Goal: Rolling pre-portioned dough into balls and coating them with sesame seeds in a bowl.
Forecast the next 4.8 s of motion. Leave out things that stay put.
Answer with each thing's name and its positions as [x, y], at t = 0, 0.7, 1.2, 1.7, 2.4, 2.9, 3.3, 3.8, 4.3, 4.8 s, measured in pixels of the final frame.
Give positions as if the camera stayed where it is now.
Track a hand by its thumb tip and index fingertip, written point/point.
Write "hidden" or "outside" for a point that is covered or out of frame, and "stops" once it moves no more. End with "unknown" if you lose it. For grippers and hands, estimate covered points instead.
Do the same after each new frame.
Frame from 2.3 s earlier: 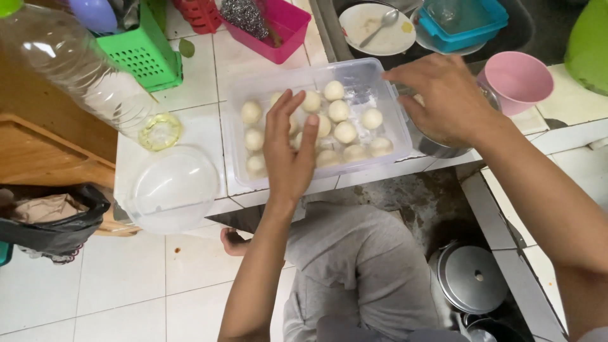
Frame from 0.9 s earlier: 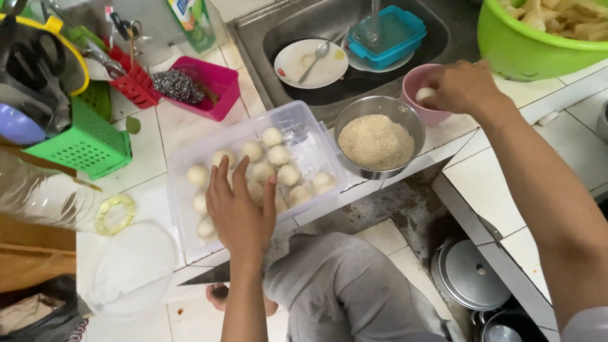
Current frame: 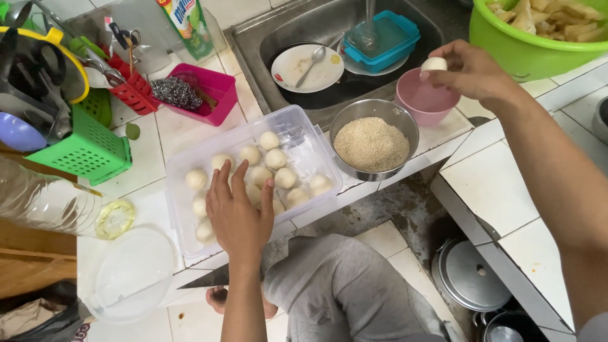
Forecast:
white dough ball: [434, 66] [370, 149] [378, 153] [453, 222] [458, 246] [445, 213] [397, 160] [379, 147] stops
steel bowl of sesame seeds: [374, 139] [374, 139] [383, 142] [450, 222] [457, 243] [449, 198] [389, 151] [371, 137] stops
left hand: [269, 182]/[245, 164] [270, 180]/[243, 164] [268, 178]/[242, 163] [280, 205]/[272, 196] [432, 241]/[442, 238] [425, 221]/[429, 201] [381, 167]/[385, 145] [354, 141]/[361, 120] [353, 159]/[352, 144] [372, 153]/[385, 140]
right hand: [423, 79]/[431, 61] [386, 115]/[399, 113] [407, 162]/[419, 132] [491, 232]/[473, 215] [501, 248]/[476, 227] [494, 209]/[470, 187] [431, 153]/[419, 133] [413, 151]/[416, 146] [406, 160]/[403, 138] [407, 162]/[403, 141]

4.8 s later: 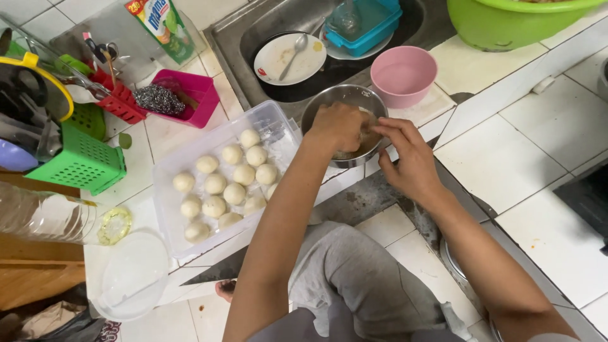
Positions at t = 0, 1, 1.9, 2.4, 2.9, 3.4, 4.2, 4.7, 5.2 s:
white dough ball: [357, 134] [358, 131] [358, 120] [352, 128] [353, 126] [351, 126] [333, 121] [338, 117] [340, 115]
left hand: [352, 142]/[365, 126] [357, 150]/[361, 107] [357, 132]/[354, 113] [359, 152]/[359, 114] [359, 147]/[361, 116] [361, 140]/[357, 117] [306, 81]/[346, 101] [311, 74]/[350, 91] [309, 74]/[355, 87]
right hand: [383, 148]/[375, 128] [383, 147]/[375, 127] [383, 147]/[374, 128] [383, 148]/[375, 129] [382, 148]/[374, 129] [383, 150]/[375, 130] [354, 143]/[354, 102] [330, 140]/[330, 79] [333, 138]/[338, 85]

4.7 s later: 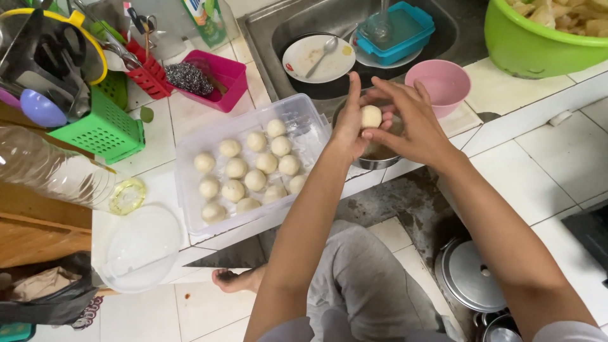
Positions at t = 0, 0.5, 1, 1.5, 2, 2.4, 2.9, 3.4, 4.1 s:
white dough ball: [371, 117] [372, 115] [381, 113] [380, 120] [382, 122] [381, 123] [384, 122] [388, 115] [389, 117]
left hand: [353, 72]/[385, 94] [350, 71]/[389, 91] [348, 73]/[391, 95] [369, 74]/[397, 101] [340, 73]/[396, 87] [349, 74]/[395, 93] [356, 70]/[414, 100] [359, 69]/[404, 75] [374, 64]/[397, 69]
right hand: [363, 137]/[374, 78] [367, 136]/[382, 84] [375, 133]/[378, 94] [375, 145]/[379, 93] [374, 137]/[371, 106] [372, 144]/[373, 107] [375, 151]/[383, 90] [379, 135]/[383, 100] [380, 134]/[383, 100]

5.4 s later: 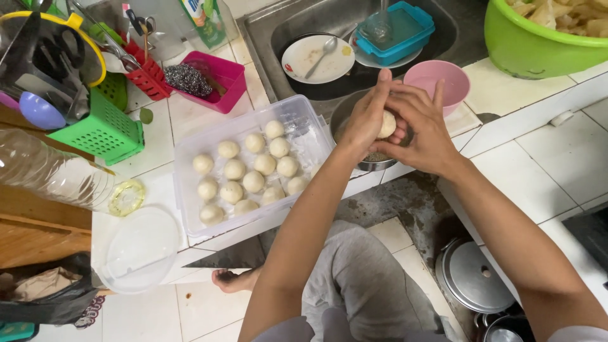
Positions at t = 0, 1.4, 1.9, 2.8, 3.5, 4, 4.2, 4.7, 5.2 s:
left hand: [384, 70]/[401, 86] [358, 67]/[401, 79] [356, 73]/[405, 91] [342, 80]/[394, 89] [334, 77]/[387, 85] [342, 76]/[390, 83] [343, 75]/[395, 81] [348, 72]/[399, 82] [347, 73]/[401, 81]
right hand: [367, 149]/[377, 100] [374, 137]/[378, 106] [369, 148]/[379, 99] [372, 145]/[386, 103] [371, 143]/[378, 112] [377, 140]/[374, 109] [379, 144]/[378, 103] [378, 138]/[380, 107] [376, 138]/[377, 106]

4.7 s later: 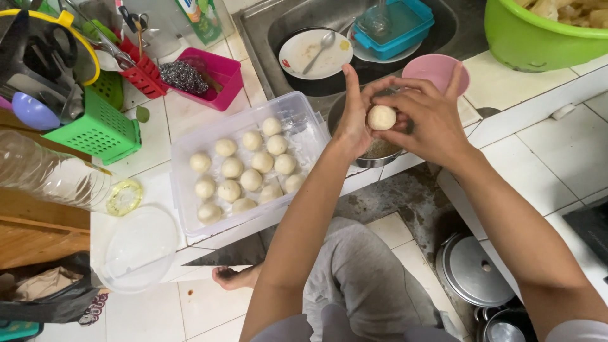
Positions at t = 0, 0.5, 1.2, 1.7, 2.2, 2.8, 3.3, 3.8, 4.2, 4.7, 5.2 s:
white dough ball: [381, 117] [383, 118] [374, 115] [375, 120] [383, 116] [378, 118] [376, 122] [383, 126] stops
left hand: [344, 67]/[397, 77] [343, 68]/[399, 75] [330, 72]/[390, 72] [330, 72]/[388, 78] [357, 66]/[396, 77] [348, 66]/[391, 74] [375, 66]/[392, 103] [375, 133]/[376, 103] [384, 148]/[389, 112] [386, 148]/[378, 114] [390, 146]/[385, 114]
right hand: [375, 134]/[378, 103] [374, 134]/[374, 102] [373, 130]/[376, 95] [372, 137]/[374, 87] [378, 136]/[379, 97] [371, 137]/[375, 90] [376, 141]/[396, 73] [404, 106]/[398, 79] [402, 110]/[400, 75] [402, 111]/[405, 73] [401, 111]/[406, 72]

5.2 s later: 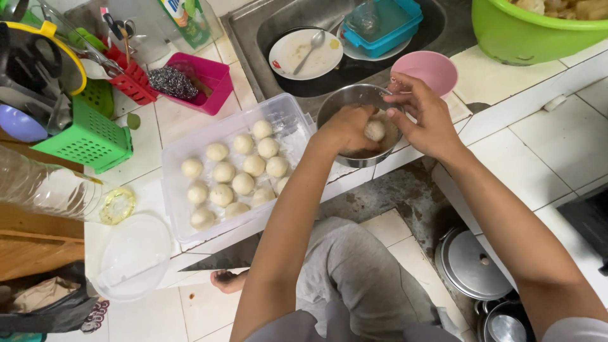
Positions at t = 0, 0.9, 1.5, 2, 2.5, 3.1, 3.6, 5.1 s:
white dough ball: [374, 130] [377, 116] [362, 116] [363, 117] [364, 116] [358, 112] [366, 117] [361, 119]
left hand: [382, 146]/[375, 114] [376, 96]/[383, 105] [339, 82]/[371, 103] [336, 79]/[374, 97] [344, 65]/[389, 89] [320, 72]/[373, 89] [331, 66]/[390, 83] [332, 65]/[381, 86]
right hand: [390, 111]/[393, 71] [373, 142]/[370, 90] [361, 135]/[359, 98] [358, 135]/[355, 95] [359, 136]/[357, 99] [350, 145]/[353, 102] [363, 140]/[357, 87] [359, 137]/[355, 106]

